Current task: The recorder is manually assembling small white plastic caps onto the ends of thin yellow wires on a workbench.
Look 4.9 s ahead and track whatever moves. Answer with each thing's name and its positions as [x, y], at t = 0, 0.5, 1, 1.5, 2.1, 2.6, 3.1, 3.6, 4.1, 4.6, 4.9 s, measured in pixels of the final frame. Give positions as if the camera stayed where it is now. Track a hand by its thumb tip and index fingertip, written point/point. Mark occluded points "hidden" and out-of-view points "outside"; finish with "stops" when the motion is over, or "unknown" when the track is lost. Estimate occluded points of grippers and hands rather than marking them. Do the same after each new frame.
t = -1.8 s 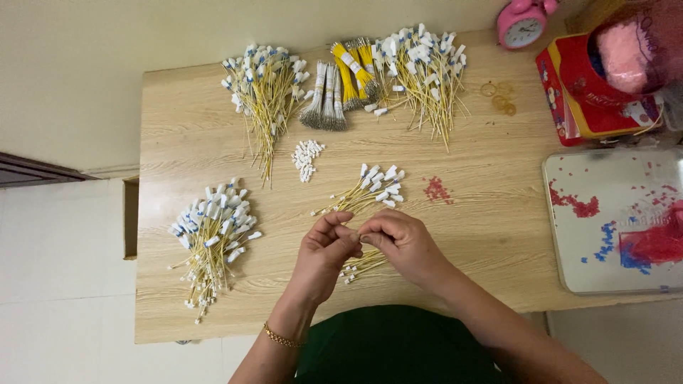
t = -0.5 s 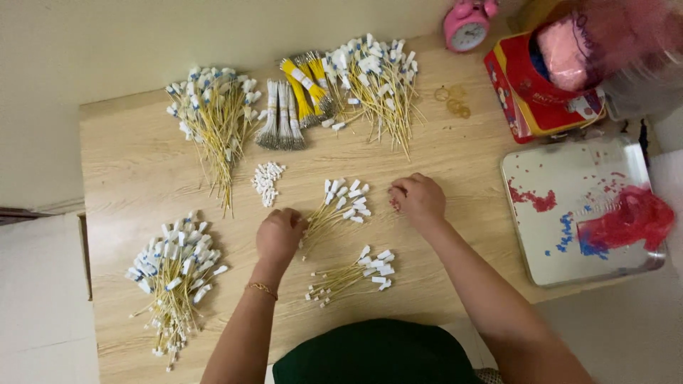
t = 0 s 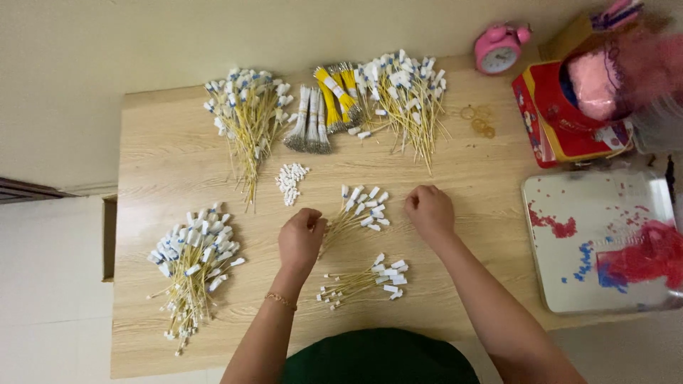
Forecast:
yellow wire with white caps: [339, 213] [332, 214] [341, 211] [339, 231] [343, 243] [351, 255] [360, 272] hidden hidden hidden hidden
left hand: [325, 224]/[319, 219] [310, 212]/[307, 206] [310, 219]/[309, 208] [320, 230]/[320, 212] [331, 244]/[330, 222] [330, 259]/[329, 235] [337, 282]/[340, 272] [344, 267]/[330, 264] [327, 237]/[323, 232] stops
right hand: [411, 201]/[414, 203] [385, 220]/[379, 212] [352, 234]/[344, 225] [340, 243]/[339, 237] [342, 252]/[344, 247] [345, 267]/[340, 262] [354, 271]/[353, 272] [448, 219]/[449, 209] [442, 212]/[446, 211] [408, 218]/[410, 212] [393, 224]/[394, 221]

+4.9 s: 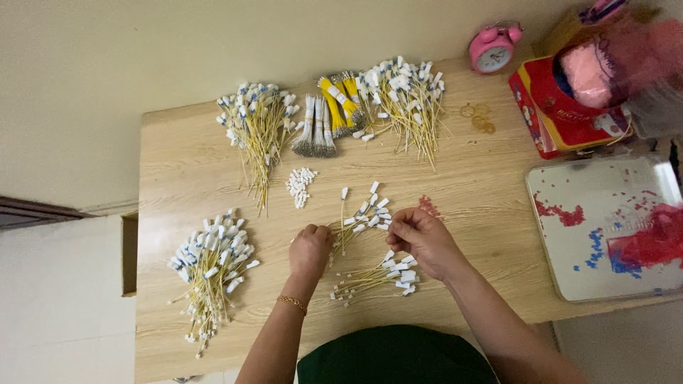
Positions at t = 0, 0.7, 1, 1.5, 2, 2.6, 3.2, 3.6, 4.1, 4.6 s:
yellow wire with white caps: [347, 229] [345, 190] [350, 233] [353, 241] [354, 243] [364, 265] hidden hidden hidden hidden
yellow wire with white caps: [343, 220] [343, 220] [343, 220] [343, 220] [343, 220] [343, 220] [343, 220] [344, 224] [348, 227] [345, 245]
left hand: [330, 239]/[325, 236] [325, 228]/[322, 220] [340, 236]/[341, 231] [343, 242]/[337, 220] [345, 243]/[339, 222] [345, 272]/[344, 251] [340, 274]/[331, 275] [342, 266]/[331, 266] [324, 235]/[319, 230] [319, 234]/[319, 232]
right hand: [394, 222]/[394, 220] [363, 235]/[359, 227] [350, 235]/[347, 232] [354, 244]/[351, 242] [352, 246]/[351, 244] [354, 274]/[349, 273] [417, 238]/[416, 231] [440, 228]/[440, 225] [429, 225]/[434, 221] [350, 252]/[346, 240]

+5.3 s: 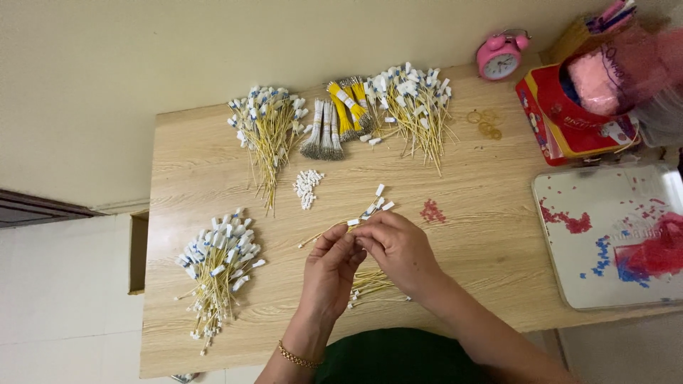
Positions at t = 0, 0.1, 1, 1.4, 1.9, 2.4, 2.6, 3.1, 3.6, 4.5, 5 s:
yellow wire with white caps: [357, 237] [358, 238] [359, 245] [360, 247] [361, 246] [374, 262] [370, 269] hidden hidden hidden hidden
yellow wire with white caps: [323, 233] [323, 233] [323, 233] [323, 233] [323, 233] [323, 233] [323, 233] [334, 229] [329, 212] [359, 231] [380, 218]
left hand: [348, 238]/[345, 228] [349, 239]/[344, 228] [347, 244]/[345, 233] [349, 247]/[347, 235] [354, 249]/[353, 238] [352, 273]/[353, 261] [348, 283]/[351, 272] [316, 247]/[310, 247] [308, 228]/[302, 223] [339, 228]/[337, 230] [346, 234]/[344, 223]
right hand: [359, 239]/[356, 237] [357, 241]/[352, 236] [366, 252]/[359, 245] [367, 254]/[361, 249] [365, 254]/[359, 249] [361, 271]/[356, 271] [358, 278]/[355, 278] [433, 240]/[435, 234] [441, 230]/[444, 227] [371, 238]/[368, 229] [367, 244]/[363, 238]

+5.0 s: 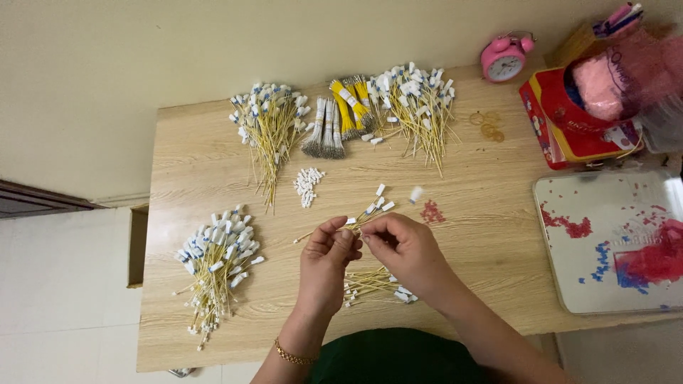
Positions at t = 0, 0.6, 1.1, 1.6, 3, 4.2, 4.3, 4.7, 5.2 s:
yellow wire with white caps: [382, 215] [367, 240] [364, 242] [368, 258] hidden hidden hidden hidden hidden
yellow wire with white caps: hidden hidden hidden [327, 227] [344, 227] [368, 243] [368, 245] [367, 248] [370, 254]
left hand: [346, 232]/[344, 220] [353, 240]/[347, 221] [351, 239]/[345, 219] [351, 269]/[351, 252] [317, 234]/[315, 226] [362, 243]/[354, 226] [363, 247]/[355, 227] [362, 250]/[355, 227] [357, 257]/[350, 232]
right hand: [367, 241]/[364, 235] [365, 247]/[362, 240] [362, 248]/[358, 241] [355, 268]/[354, 267] [425, 224]/[427, 219] [367, 243]/[366, 242] [366, 246]/[365, 244] [365, 249]/[365, 248] [366, 260]/[363, 252]

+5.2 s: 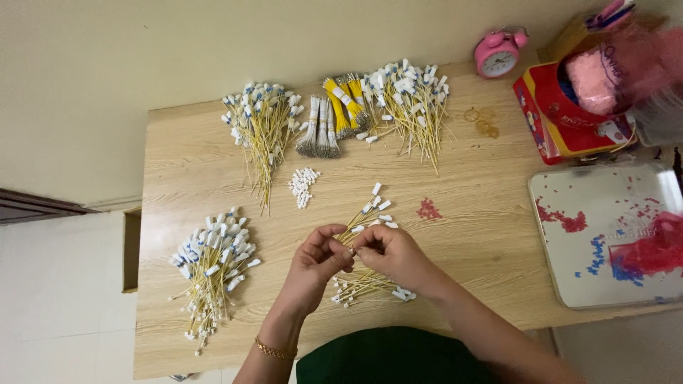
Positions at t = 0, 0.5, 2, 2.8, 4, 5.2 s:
yellow wire with white caps: [364, 251] [367, 267] hidden hidden hidden hidden
yellow wire with white caps: hidden hidden hidden [332, 213] [357, 247] [366, 272]
left hand: [351, 253]/[344, 228] [345, 276]/[346, 257] [334, 243]/[328, 236] [308, 232]/[305, 228] [352, 250]/[343, 225] [319, 279]/[315, 266]
right hand: [360, 256]/[357, 249] [354, 274]/[352, 274] [434, 216]/[437, 212] [408, 218]/[407, 213] [356, 248]/[354, 248] [389, 261]/[381, 254]

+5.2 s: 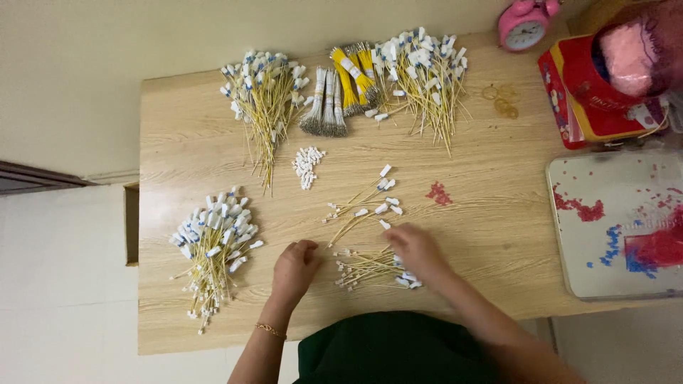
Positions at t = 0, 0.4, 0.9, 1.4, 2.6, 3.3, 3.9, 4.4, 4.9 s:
yellow wire with white caps: hidden hidden hidden [354, 206] [364, 212] [369, 226] [364, 222] stops
left hand: [320, 262]/[315, 249] [320, 261]/[312, 247] [314, 234]/[310, 228] [324, 211]/[323, 209] [341, 215]/[341, 201] [360, 227]/[356, 204] [365, 229]/[365, 214] [344, 228]/[348, 221] [345, 226]/[351, 225]
right hand: [393, 245]/[384, 238] [441, 217]/[444, 210] [441, 204]/[445, 204] [451, 203]/[456, 195] [376, 219]/[372, 214] [377, 240]/[378, 239] [367, 241]/[374, 239] [377, 223]/[365, 227] [375, 222]/[370, 214]

